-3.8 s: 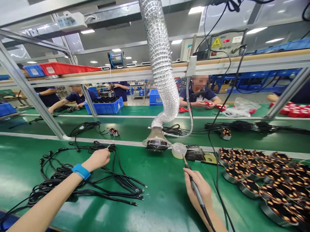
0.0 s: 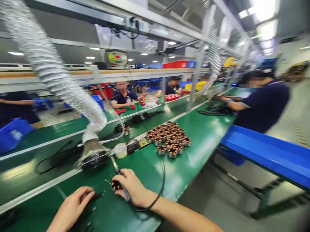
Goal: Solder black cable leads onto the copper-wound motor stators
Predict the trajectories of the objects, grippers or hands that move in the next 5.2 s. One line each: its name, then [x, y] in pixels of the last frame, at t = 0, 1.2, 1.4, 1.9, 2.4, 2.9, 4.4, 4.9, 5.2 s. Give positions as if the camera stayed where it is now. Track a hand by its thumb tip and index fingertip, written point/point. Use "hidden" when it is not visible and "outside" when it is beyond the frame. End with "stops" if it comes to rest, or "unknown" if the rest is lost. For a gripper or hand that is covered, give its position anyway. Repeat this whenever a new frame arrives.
soldering iron: [121, 182] [114, 183] [114, 183] [114, 184] [114, 183] [115, 182] hidden [106, 190] [111, 181]
copper-wound motor stator: [117, 185] [106, 185] [105, 184] [104, 185] [104, 185] [105, 183] hidden [101, 193] [101, 184]
left hand: [93, 193]/[91, 197] [96, 179]/[99, 180] [96, 181]/[98, 186] [93, 185]/[96, 191] [94, 184]/[96, 194] [91, 201]/[89, 205] unknown
right hand: [115, 194]/[113, 179] [108, 193]/[103, 180] [107, 192]/[104, 180] [106, 191]/[103, 180] stops

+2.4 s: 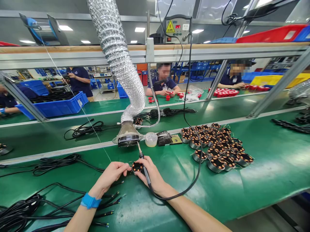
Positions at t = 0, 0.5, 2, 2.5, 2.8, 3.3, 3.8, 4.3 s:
soldering iron: [145, 171] [146, 170] hidden [139, 173] [146, 170] [151, 170] stops
copper-wound motor stator: [137, 168] [138, 167] hidden [134, 175] [137, 168] stops
left hand: [129, 164]/[129, 172] [125, 176]/[123, 178] unknown

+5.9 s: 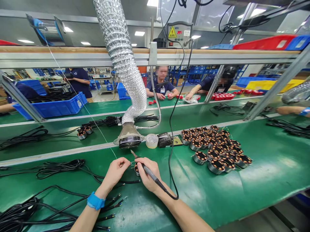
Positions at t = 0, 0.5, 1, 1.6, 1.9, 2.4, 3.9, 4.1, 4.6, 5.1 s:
soldering iron: [148, 171] [137, 170] [137, 171] [155, 173] [154, 174] [157, 172] [137, 176] [138, 173] [141, 172] [159, 182]
left hand: [131, 161]/[130, 167] [130, 163]/[129, 170] [130, 165]/[128, 171] [130, 166]/[128, 172] [130, 166]/[128, 172] [130, 166]/[128, 173] [131, 168]/[128, 173] [131, 166]/[128, 172] [131, 168]/[127, 173] [132, 170]/[128, 176]
right hand: [140, 164]/[135, 162] [135, 166]/[127, 158] [134, 168]/[128, 160] [144, 170]/[139, 174] [143, 170]/[139, 174] [146, 168]/[140, 170] [135, 173]/[126, 165] [136, 172]/[128, 163] [137, 170]/[132, 160] [148, 171]/[142, 178]

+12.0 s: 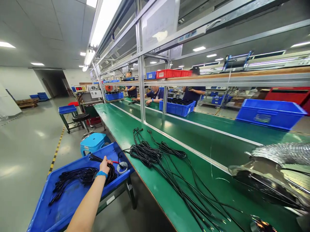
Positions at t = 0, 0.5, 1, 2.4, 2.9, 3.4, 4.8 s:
soldering iron: hidden outside outside outside [261, 219] outside hidden

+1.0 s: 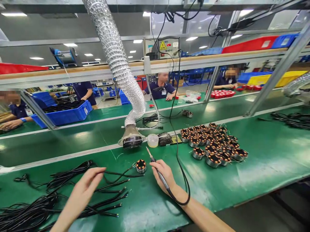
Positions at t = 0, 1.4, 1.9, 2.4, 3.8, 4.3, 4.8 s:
soldering iron: [160, 175] [138, 173] [133, 159] [140, 173] [185, 164] [236, 168] [247, 167]
fume extractor nozzle with foil duct: [131, 137] [131, 137] [131, 137] [131, 137] [131, 137] [135, 134] [139, 132]
right hand: [155, 167]/[150, 165] [134, 176]/[130, 165] [136, 174]/[132, 166] [136, 171]/[132, 163] [177, 158]/[174, 149] [231, 163]/[224, 153] [241, 162]/[231, 155]

